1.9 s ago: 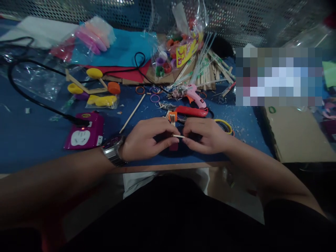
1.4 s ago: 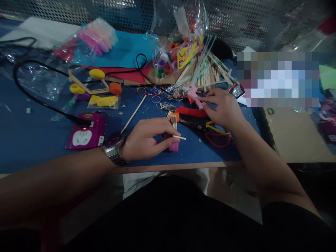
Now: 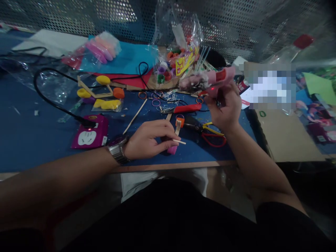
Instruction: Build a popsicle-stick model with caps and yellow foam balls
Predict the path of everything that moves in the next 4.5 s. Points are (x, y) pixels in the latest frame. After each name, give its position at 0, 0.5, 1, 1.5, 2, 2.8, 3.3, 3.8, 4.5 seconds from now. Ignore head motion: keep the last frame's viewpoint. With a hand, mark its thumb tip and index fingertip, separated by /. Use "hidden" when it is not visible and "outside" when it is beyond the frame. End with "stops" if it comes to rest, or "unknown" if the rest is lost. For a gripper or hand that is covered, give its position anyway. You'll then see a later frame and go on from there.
pink hot glue gun: (211, 78) (205, 95) (207, 104) (203, 123) (215, 103) (212, 109) (204, 113) (201, 117) (203, 107)
short wooden stick: (179, 141) (179, 143) (178, 131) (181, 132) (191, 112) (185, 123) (181, 129) (179, 134) (178, 135)
stick frame with pink and orange caps: (176, 133) (177, 136) (173, 127) (177, 125) (173, 128) (177, 133) (177, 131) (177, 131) (171, 131)
left hand: (180, 144)/(181, 142) (179, 145)/(180, 143) (179, 134)/(177, 131) (185, 137)/(182, 133) (180, 135)/(181, 134) (182, 143)/(178, 141) (187, 140)/(173, 128) (185, 140)/(180, 135) (180, 140)/(177, 138)
right hand: (204, 97)/(205, 88) (192, 106)/(194, 106) (191, 118)/(190, 113) (180, 142)/(189, 132) (190, 117)/(201, 112) (186, 130)/(198, 118) (182, 134)/(192, 123) (180, 138)/(189, 128) (193, 113)/(189, 120)

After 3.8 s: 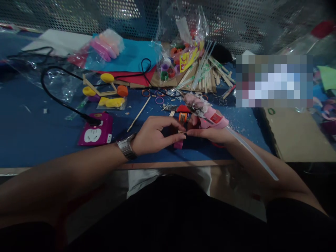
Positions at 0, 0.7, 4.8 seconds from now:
pink hot glue gun: (206, 114) (207, 103) (209, 109)
short wooden stick: (183, 132) (182, 132) (186, 138)
stick frame with pink and orange caps: (181, 129) (175, 129) (181, 138)
left hand: (189, 138)/(183, 133) (184, 138)/(181, 136) (182, 137)/(182, 137)
right hand: (184, 136)/(192, 126) (197, 111)/(192, 118) (191, 129)/(188, 118)

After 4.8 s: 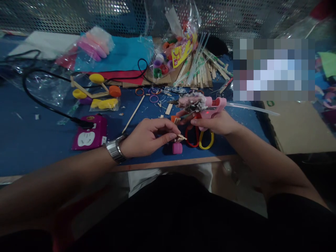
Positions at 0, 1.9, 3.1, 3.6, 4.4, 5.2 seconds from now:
pink hot glue gun: (205, 104) (201, 103) (199, 103) (201, 103) (198, 106) (202, 103)
short wooden stick: (182, 137) (180, 118) (181, 117) stops
left hand: (178, 135)/(178, 135) (182, 124)/(177, 121) (186, 125)/(177, 124) (183, 122)/(177, 121) stops
right hand: (187, 127)/(183, 115) (174, 121)/(182, 120) (177, 119)/(184, 115) (180, 117)/(183, 114) (177, 122)/(181, 115) (180, 119)/(183, 115)

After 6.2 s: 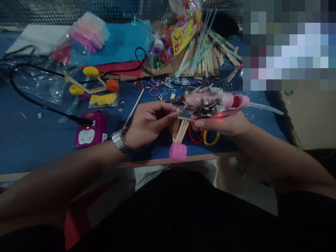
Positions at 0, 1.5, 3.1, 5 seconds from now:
pink hot glue gun: (217, 102) (209, 96) (211, 97) (212, 88)
short wooden stick: (185, 119) (183, 110) (184, 113) (189, 94)
stick frame with pink and orange caps: (178, 132) (174, 123) (178, 128) (186, 116)
left hand: (188, 118)/(180, 114) (183, 112)/(175, 106) (172, 118)/(180, 111) (172, 127)/(158, 112)
right hand: (191, 128)/(182, 113) (185, 116)/(191, 111) (187, 117)/(190, 114) (189, 100)/(199, 94)

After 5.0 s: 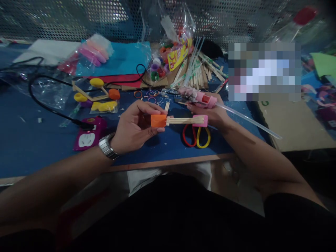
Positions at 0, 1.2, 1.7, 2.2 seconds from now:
pink hot glue gun: (201, 99) (207, 94) (208, 94) (208, 100)
short wooden stick: (183, 104) (188, 101) (188, 101) (188, 112)
stick frame with pink and orange caps: (179, 120) (157, 106) (161, 112) (171, 122)
left hand: (168, 130)/(156, 117) (146, 96)/(151, 100) (152, 101)/(154, 102) (163, 109)/(162, 108)
right hand: (182, 108)/(191, 103) (188, 102)/(194, 100) (187, 104)/(194, 101) (186, 116)/(189, 113)

